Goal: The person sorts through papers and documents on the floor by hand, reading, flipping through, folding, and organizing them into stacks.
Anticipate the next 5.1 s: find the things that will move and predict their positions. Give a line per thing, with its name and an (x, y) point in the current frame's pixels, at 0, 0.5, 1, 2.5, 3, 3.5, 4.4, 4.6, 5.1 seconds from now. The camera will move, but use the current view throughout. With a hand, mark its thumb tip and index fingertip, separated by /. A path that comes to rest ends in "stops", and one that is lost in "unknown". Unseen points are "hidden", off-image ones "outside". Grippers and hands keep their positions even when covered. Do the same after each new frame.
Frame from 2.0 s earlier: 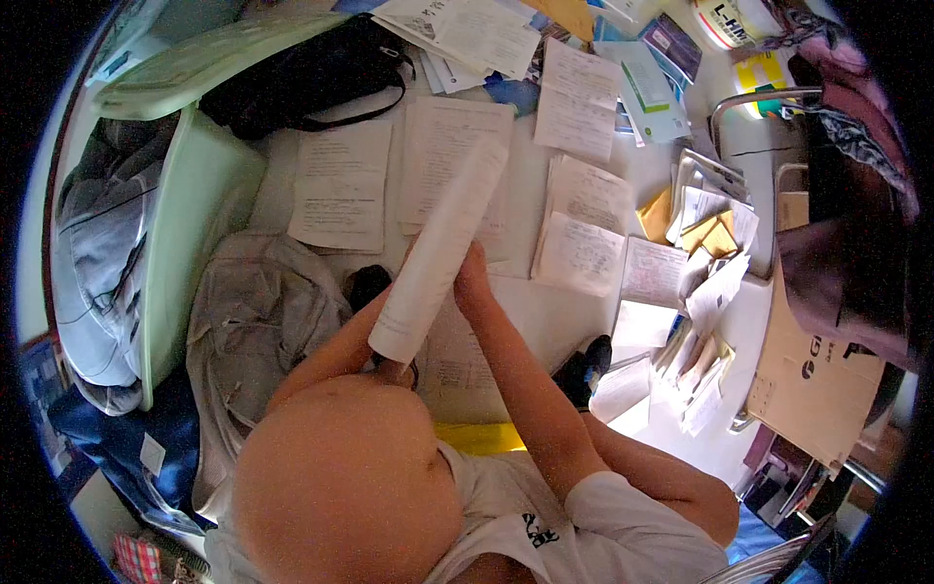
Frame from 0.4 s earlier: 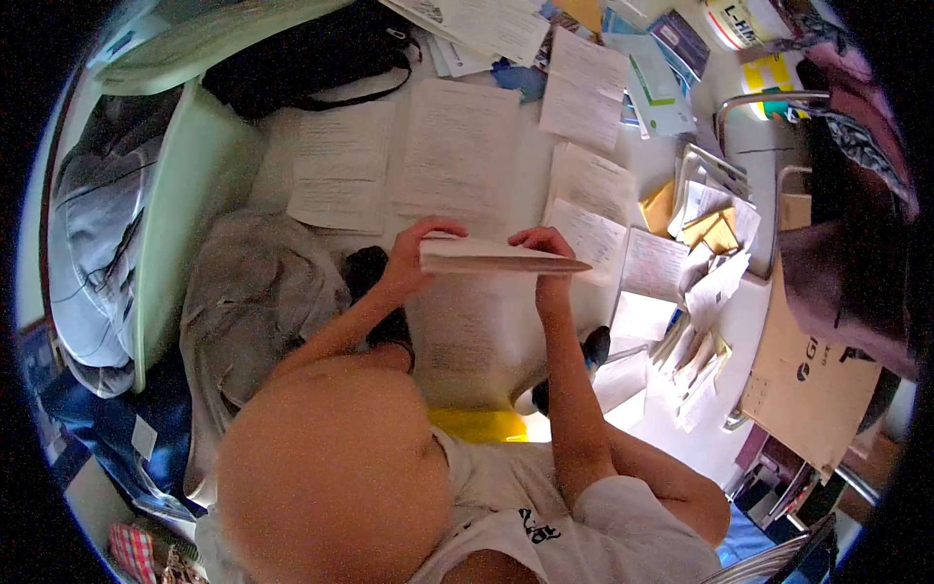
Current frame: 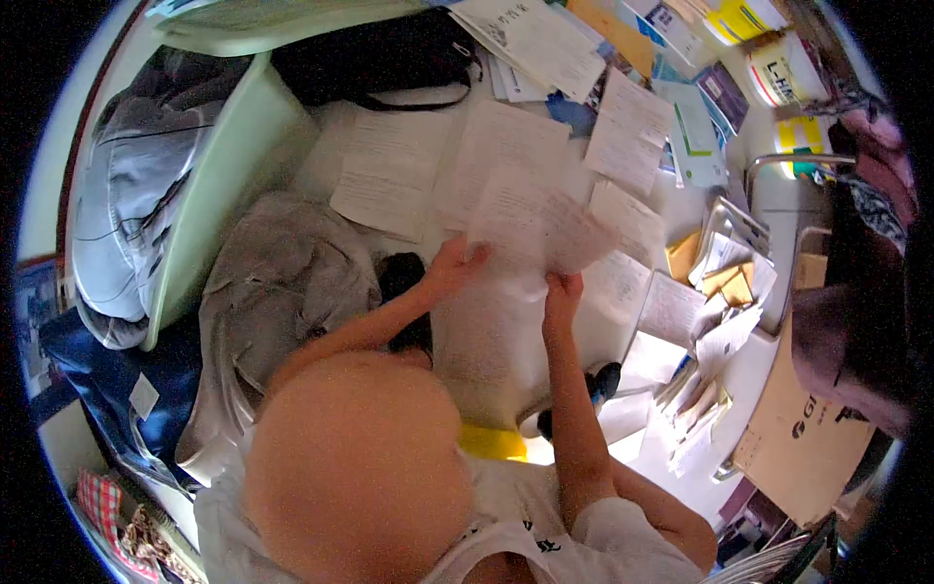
folded white worksheet: (533, 226) (403, 163) (392, 164) hidden hidden hidden hidden hidden hidden
stack of printed worksheets: (384, 175) hidden hidden (359, 155) (377, 168) (387, 129) (420, 177) stops
left hand: (487, 252)/(485, 240) (372, 168)/(356, 151) (358, 179)/(342, 154) (335, 167)/(342, 151) (360, 186)/(358, 174) (364, 170)/(357, 164) (534, 282)/(543, 274) (503, 352)/(510, 348) (494, 405)/(499, 397)
right hand: (546, 272)/(555, 255) (443, 197)/(449, 188) (418, 166)/(437, 161) (401, 148)/(405, 133) (409, 171)/(416, 159) (407, 164)/(420, 154) (624, 324)/(622, 308) (605, 362)/(601, 348) unknown

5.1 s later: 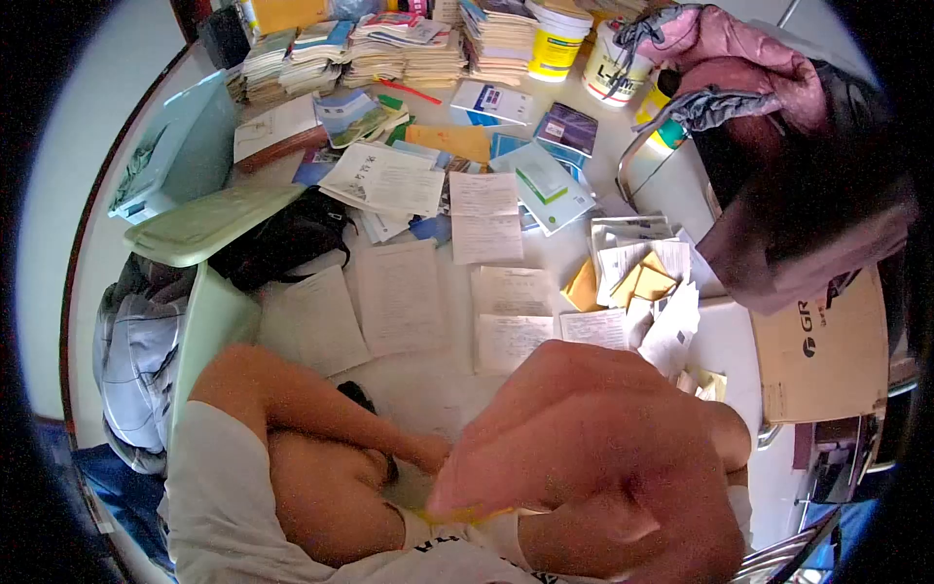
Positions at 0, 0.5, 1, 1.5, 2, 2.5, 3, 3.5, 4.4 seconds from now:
white sheet with writing: (429, 413) (429, 413) (429, 413) (429, 413) (429, 413) (429, 413) (429, 413) (438, 413) (494, 324)
left hand: (449, 477)/(456, 471) (421, 354)/(431, 329) (191, 380)/(182, 333) (172, 376)/(166, 336) (255, 322)/(265, 292) (391, 420)/(398, 414) (386, 432)/(402, 423) (392, 426)/(403, 416) (448, 363)/(445, 368)
right hand: (535, 439)/(494, 469) (503, 342)/(480, 335) (540, 400)/(528, 392) (547, 395)/(538, 387) (552, 400)/(543, 392) (502, 403)/(494, 389) (469, 385)/(459, 372) (458, 390)/(455, 381) (553, 308)/(553, 307)

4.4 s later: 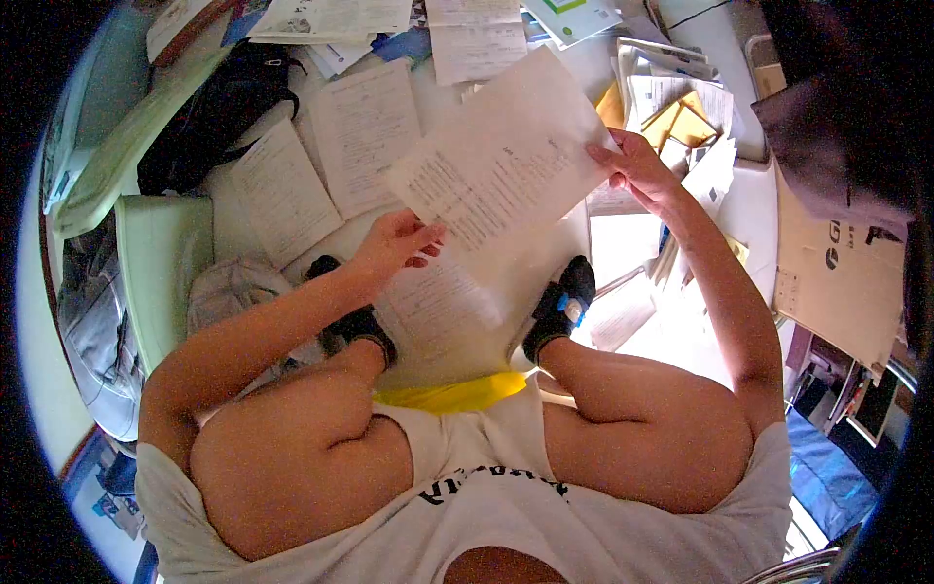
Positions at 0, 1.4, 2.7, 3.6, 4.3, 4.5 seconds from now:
white sheet with writing: (501, 164) (462, 210) (478, 21) (492, 51) (497, 80) (501, 76)
left hand: (441, 228)/(437, 232) (428, 227)/(441, 193) (414, 49)/(408, 48) (447, 54)/(441, 45) (455, 86)/(454, 72) (436, 83)/(441, 72)
right hand: (589, 148)/(585, 144) (525, 215)/(532, 200) (521, 8)/(524, 0) (538, 52)/(559, 49) (531, 60)/(543, 65) (538, 75)/(547, 67)

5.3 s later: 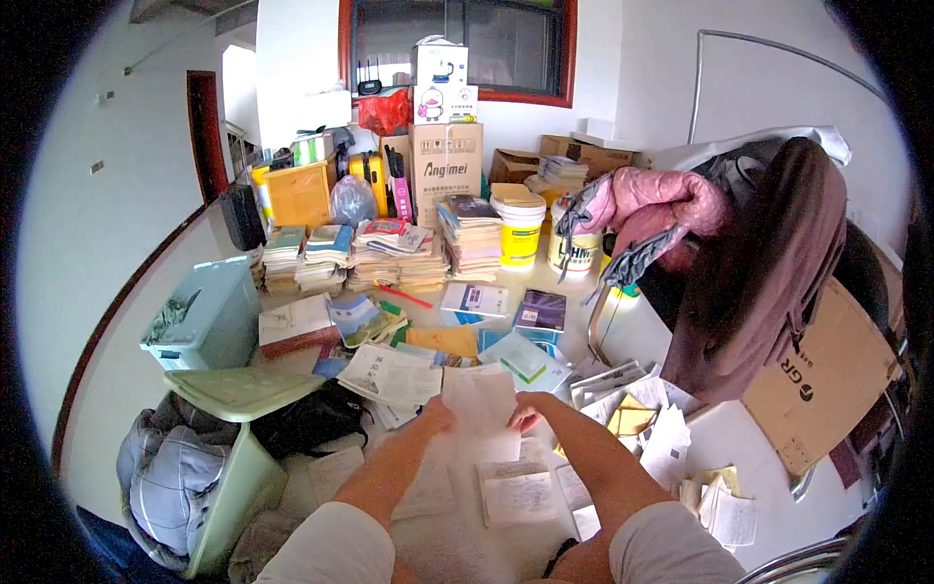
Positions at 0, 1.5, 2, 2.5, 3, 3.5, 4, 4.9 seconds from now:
white sheet with writing: (483, 419) (377, 474) (354, 487) (341, 487) stops
left hand: (453, 417)/(452, 412) (366, 498)/(363, 486) (344, 504)/(334, 494) (331, 514)/(317, 506) (331, 515)/(319, 502) (332, 514)/(323, 506) (334, 513)/(322, 504) (430, 554)/(438, 547)
right hand: (507, 427)/(510, 418) (412, 471)/(417, 474) (388, 496)/(390, 483) (379, 492)/(373, 487) (364, 495)/(359, 487) (357, 501)/(360, 492) (367, 500)/(368, 487) (465, 553)/(477, 538)

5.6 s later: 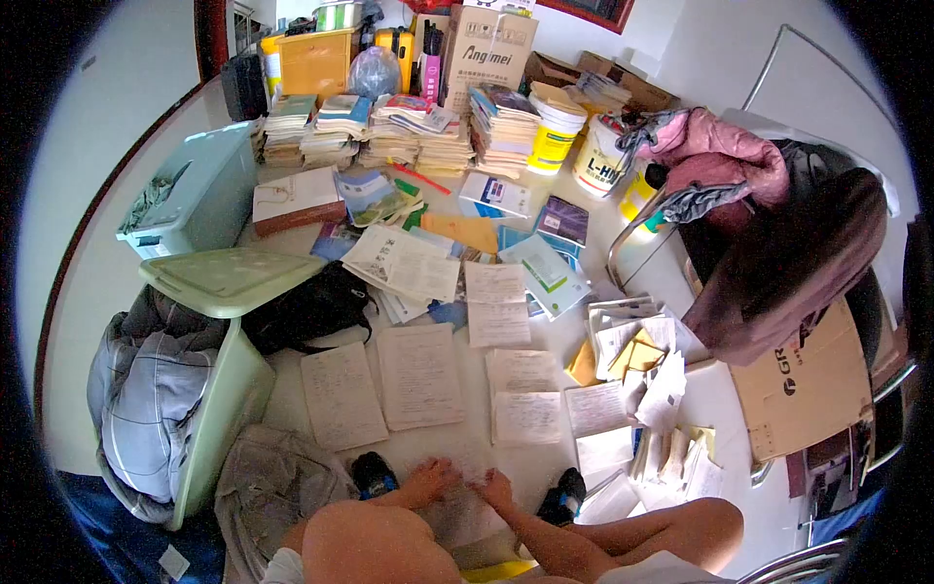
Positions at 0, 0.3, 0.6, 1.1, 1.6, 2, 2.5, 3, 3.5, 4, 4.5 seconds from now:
folded exam paper with handwriting: (460, 504) (473, 495) (488, 403) (455, 378) (439, 387) (429, 378) (432, 375) (428, 374) (425, 416) (410, 412) (410, 411)
left hand: (442, 494)/(458, 476) (447, 483)/(447, 453) (433, 411)/(429, 400) (421, 398)/(423, 389) (372, 374)/(398, 372) (402, 393)/(401, 384) (415, 400)/(411, 393) (403, 391)/(418, 395) (407, 390)/(413, 393) (414, 399)/(402, 400) (409, 403)/(409, 396)
right hand: (472, 484)/(487, 472) (489, 472)/(491, 464) (512, 403)/(513, 389) (496, 375)/(494, 362) (484, 387)/(490, 393) (484, 375)/(481, 358) (450, 379)/(468, 349) (424, 395)/(429, 370) (420, 399)/(415, 386) stops

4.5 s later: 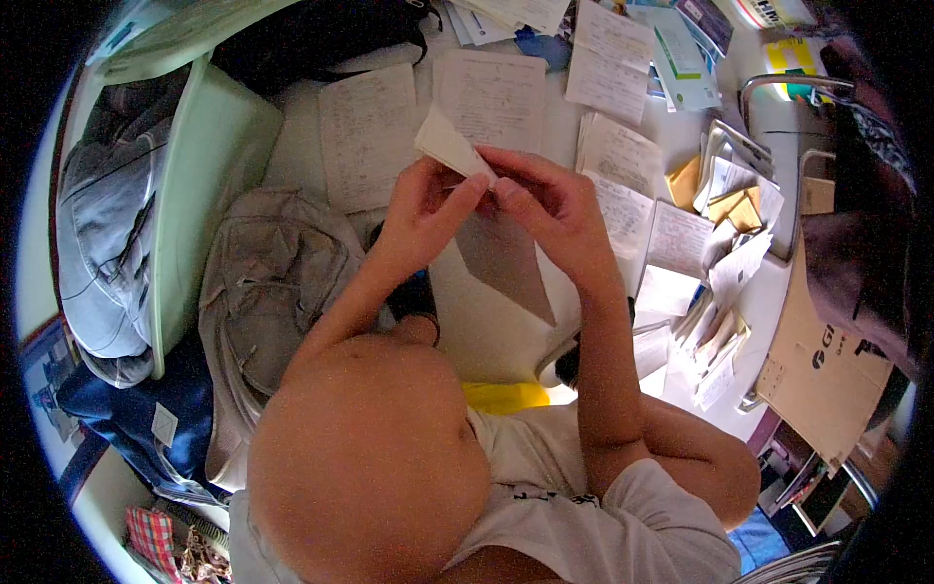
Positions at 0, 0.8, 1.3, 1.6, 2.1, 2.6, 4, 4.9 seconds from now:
folded exam paper with handwriting: (489, 219) (434, 120) (495, 171) (514, 158) (519, 168) (527, 159) (494, 162) (491, 147)
left hand: (477, 178)/(477, 162) (406, 156)/(411, 158) (380, 154)/(393, 143) (335, 133)/(351, 127) (343, 114)/(360, 113) (359, 120)/(372, 115) (491, 182)/(481, 194) (390, 138)/(395, 140)
right hand: (502, 184)/(487, 155) (571, 145)/(553, 134) (585, 153)/(582, 159) (653, 154)/(643, 159) (665, 164)/(659, 167) (686, 162)/(696, 151) (502, 209)/(500, 182) (602, 155)/(597, 152)

